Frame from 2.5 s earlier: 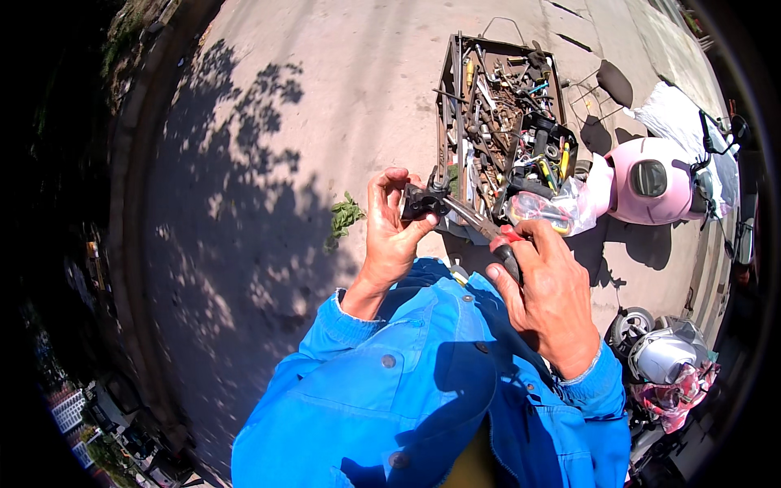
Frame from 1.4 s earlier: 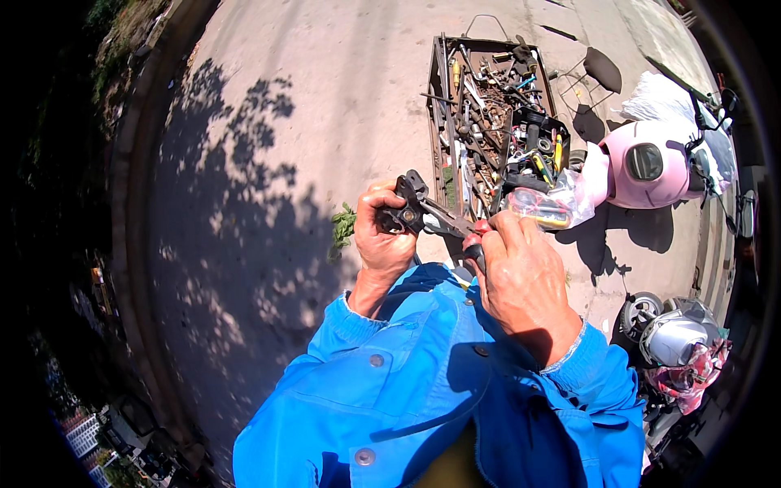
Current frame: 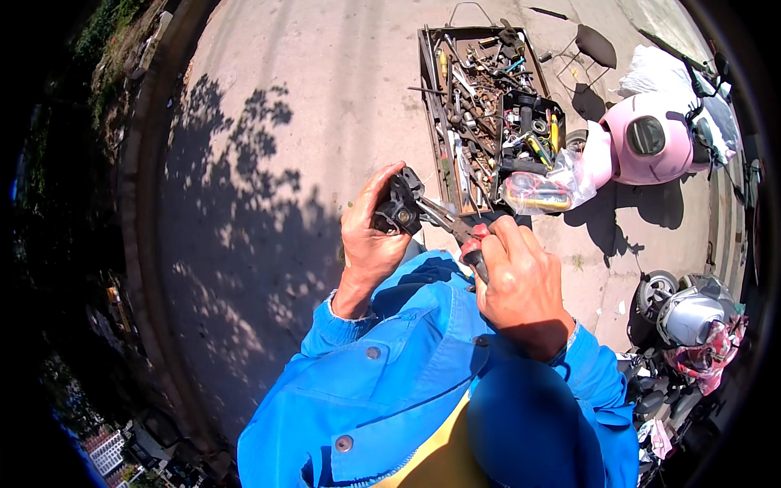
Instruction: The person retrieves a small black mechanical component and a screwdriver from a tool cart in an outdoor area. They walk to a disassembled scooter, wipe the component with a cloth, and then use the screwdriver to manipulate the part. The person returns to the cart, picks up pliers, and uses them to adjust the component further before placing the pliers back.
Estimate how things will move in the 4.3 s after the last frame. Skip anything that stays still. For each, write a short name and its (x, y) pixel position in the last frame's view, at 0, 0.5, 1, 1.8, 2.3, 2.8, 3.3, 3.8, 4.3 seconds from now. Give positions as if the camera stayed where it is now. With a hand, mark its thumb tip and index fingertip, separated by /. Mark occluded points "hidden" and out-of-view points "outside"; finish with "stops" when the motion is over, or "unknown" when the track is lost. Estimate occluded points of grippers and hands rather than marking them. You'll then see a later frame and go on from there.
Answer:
small black mechanical component: (399, 204) (399, 207) (401, 208) (393, 208) (397, 206) (401, 200) (404, 199) (404, 196) (418, 191)
red and black handled pliers: (466, 233) (465, 237) (468, 240) (469, 238) (469, 239) (470, 238) (475, 237) (476, 233) (509, 205)
left hand: (415, 212)/(400, 165) (414, 214)/(393, 167) (416, 215)/(392, 170) (408, 215)/(386, 166) (409, 211)/(390, 160) (414, 207)/(391, 157) (414, 204)/(392, 156) (422, 204)/(390, 156) (440, 205)/(408, 154)
right hand: (487, 262)/(490, 250) (484, 260)/(488, 254) (483, 263)/(487, 255) (489, 268)/(496, 262) (491, 271)/(497, 263) (492, 273)/(497, 260) (493, 263)/(499, 259) (495, 262)/(500, 256) (502, 249)/(523, 230)

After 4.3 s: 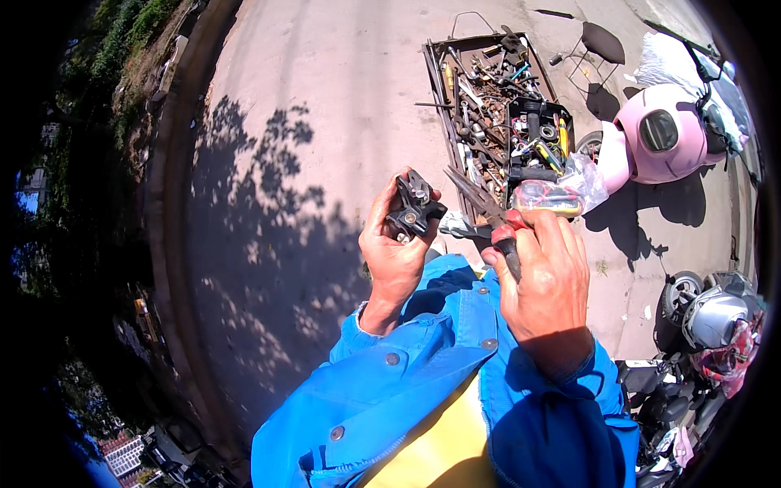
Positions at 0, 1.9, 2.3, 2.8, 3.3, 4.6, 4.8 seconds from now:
small black mechanical component: (414, 207) (417, 226) (410, 226) (400, 230) (430, 229) (487, 222) (489, 234)
red and black handled pliers: (498, 216) (477, 253) (471, 252) (459, 258) (487, 251) (580, 231) (578, 234)
left hand: (436, 219)/(402, 173) (428, 230)/(406, 188) (423, 230)/(397, 189) (411, 234)/(387, 191) (436, 246)/(420, 216) (468, 217)/(487, 187) (467, 233)/(495, 201)
right hand: (494, 259)/(512, 239) (493, 283)/(506, 271) (492, 285)/(499, 259) (477, 288)/(490, 272) (491, 274)/(501, 258) (550, 254)/(544, 242) (546, 258)/(543, 244)

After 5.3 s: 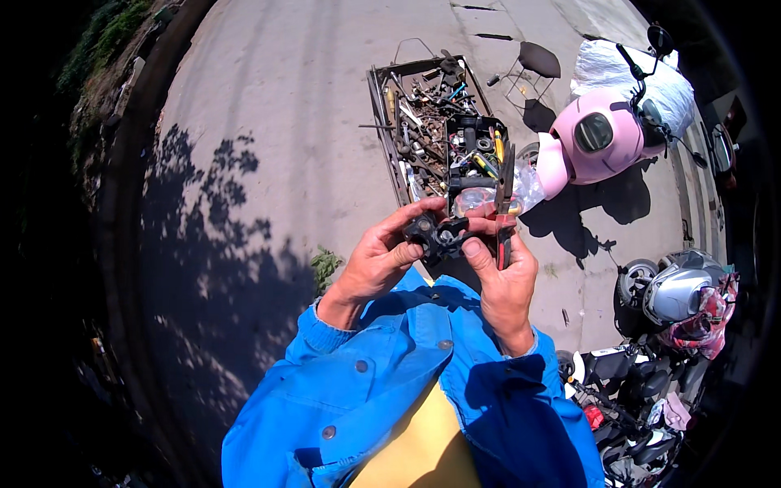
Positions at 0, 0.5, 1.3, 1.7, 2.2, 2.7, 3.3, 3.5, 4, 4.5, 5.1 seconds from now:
small black mechanical component: (436, 235) (413, 248) (302, 239) (308, 227) (318, 192) (264, 158) (267, 191) (276, 189) (291, 192) (331, 210) (329, 218)
red and black handled pliers: (504, 212) (467, 210) (436, 205) (429, 187) (429, 187) (429, 187) (429, 187) (429, 187) (429, 187) hidden hidden
left hand: (421, 250)/(436, 202) (411, 269)/(415, 214) (319, 246)/(311, 224) (329, 236)/(316, 217) (335, 201)/(325, 186) (277, 162)/(275, 152) (277, 189)/(276, 183) (285, 187)/(283, 182) (301, 194)/(297, 186) (337, 211)/(334, 204) (336, 220)/(333, 212)
right hand: (466, 242)/(468, 225) (439, 243)/(442, 229) (428, 226)/(439, 216) (422, 212)/(431, 201) (421, 210)/(431, 198) (442, 212)/(446, 199) (403, 221)/(402, 214) (384, 241)/(382, 237) (371, 217)/(371, 218) (382, 239)/(383, 240) (402, 235)/(402, 235)

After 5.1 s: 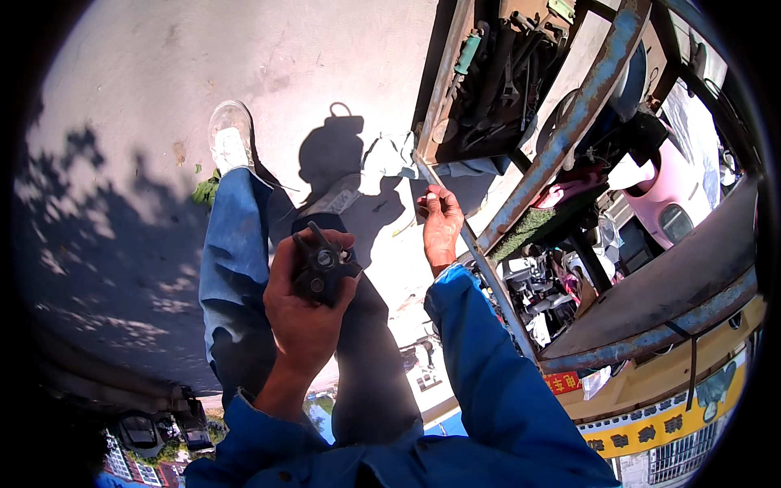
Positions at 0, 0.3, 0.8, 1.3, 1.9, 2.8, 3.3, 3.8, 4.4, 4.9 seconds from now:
small black mechanical component: (322, 265) (312, 275) (284, 275) (237, 282) outside (380, 32) (340, 22) (322, 16) (319, 13) (318, 10)
metal T-handle socket wrench: hidden hidden hidden hidden (532, 95) (525, 122) (448, 93) (351, 77) (334, 65) (338, 61)
left hand: (350, 273)/(328, 235) (346, 276)/(319, 231) (315, 282)/(294, 245) (277, 284)/(241, 242) outside (392, 60)/(398, 30) (346, 37)/(349, 14) (325, 18)/(325, 1) stops
right hand: (431, 193)/(428, 187) (453, 154)/(457, 148) (460, 146)/(469, 143) (487, 132)/(495, 132) (533, 109)/(539, 116) (510, 119)/(504, 120) (388, 135)/(390, 127) (338, 137)/(348, 117) (327, 125)/(337, 105) (332, 123)/(341, 103)

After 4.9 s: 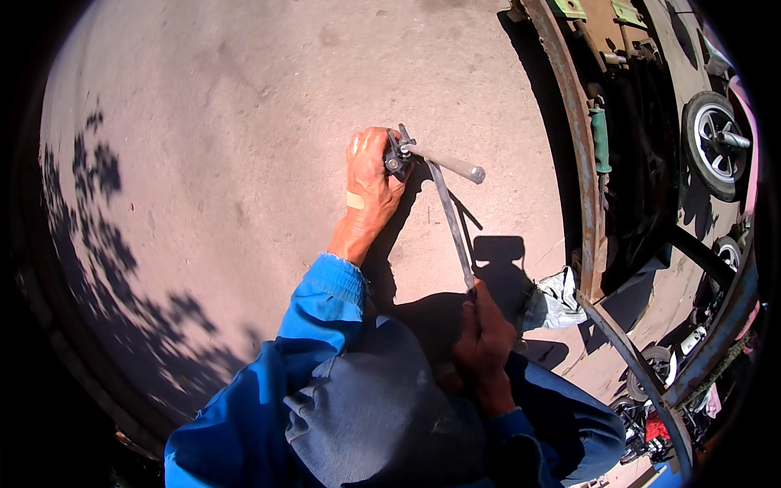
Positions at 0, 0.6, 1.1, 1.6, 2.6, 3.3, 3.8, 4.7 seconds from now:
metal T-handle socket wrench: (450, 217) (452, 222) (447, 223) (448, 222) (458, 233) (464, 231) (441, 226) (448, 224)

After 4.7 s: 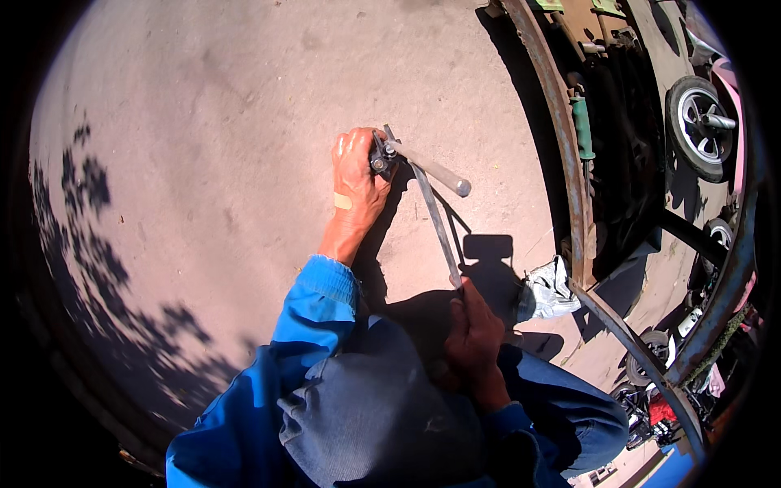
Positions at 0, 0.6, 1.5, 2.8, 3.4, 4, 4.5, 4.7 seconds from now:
metal T-handle socket wrench: (436, 220) (451, 225) (452, 220) (437, 219) (430, 223) (448, 227) stops
right hand: (461, 301)/(462, 277) (459, 306)/(461, 281) (446, 324)/(456, 291) (447, 324)/(459, 293) (458, 303)/(460, 279) stops

